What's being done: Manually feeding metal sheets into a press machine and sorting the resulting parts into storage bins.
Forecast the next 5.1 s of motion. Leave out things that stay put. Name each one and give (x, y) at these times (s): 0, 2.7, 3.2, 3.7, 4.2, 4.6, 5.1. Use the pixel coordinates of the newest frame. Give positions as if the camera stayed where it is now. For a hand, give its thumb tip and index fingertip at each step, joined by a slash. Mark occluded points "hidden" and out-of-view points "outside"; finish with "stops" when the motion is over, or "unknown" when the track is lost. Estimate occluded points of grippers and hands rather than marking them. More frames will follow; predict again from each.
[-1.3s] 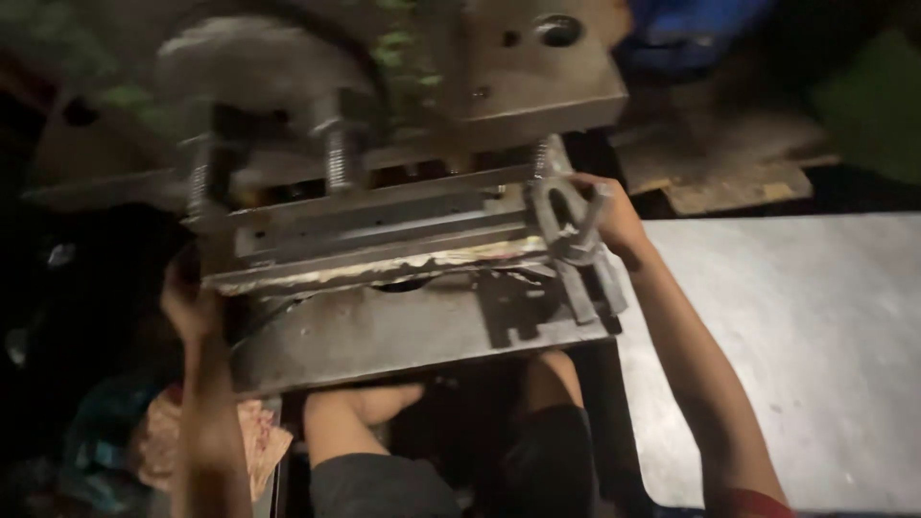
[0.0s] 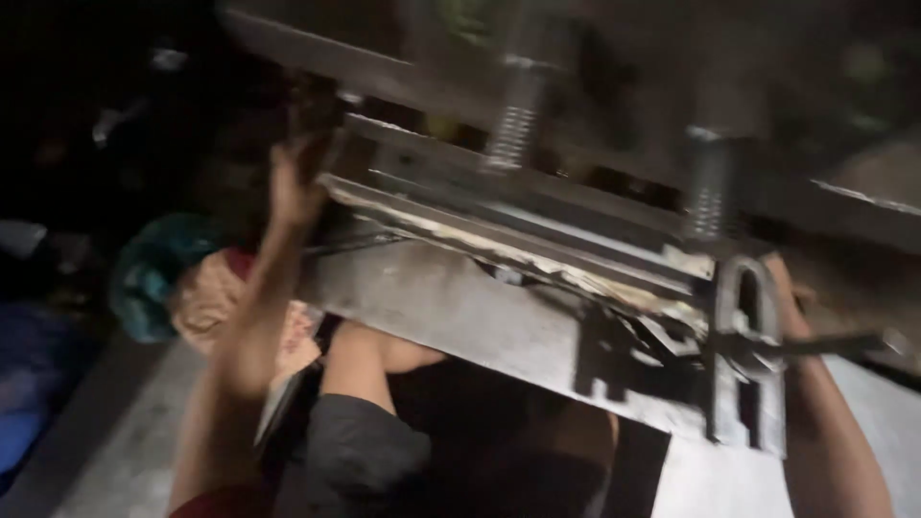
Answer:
stack of stamped grey metal strips: hidden (749, 300) (765, 312) (822, 349) outside outside (601, 506)
right hand: (713, 240)/(716, 234) (759, 338)/(781, 287) (773, 357)/(788, 275) (902, 454)/(917, 382) outside outside outside

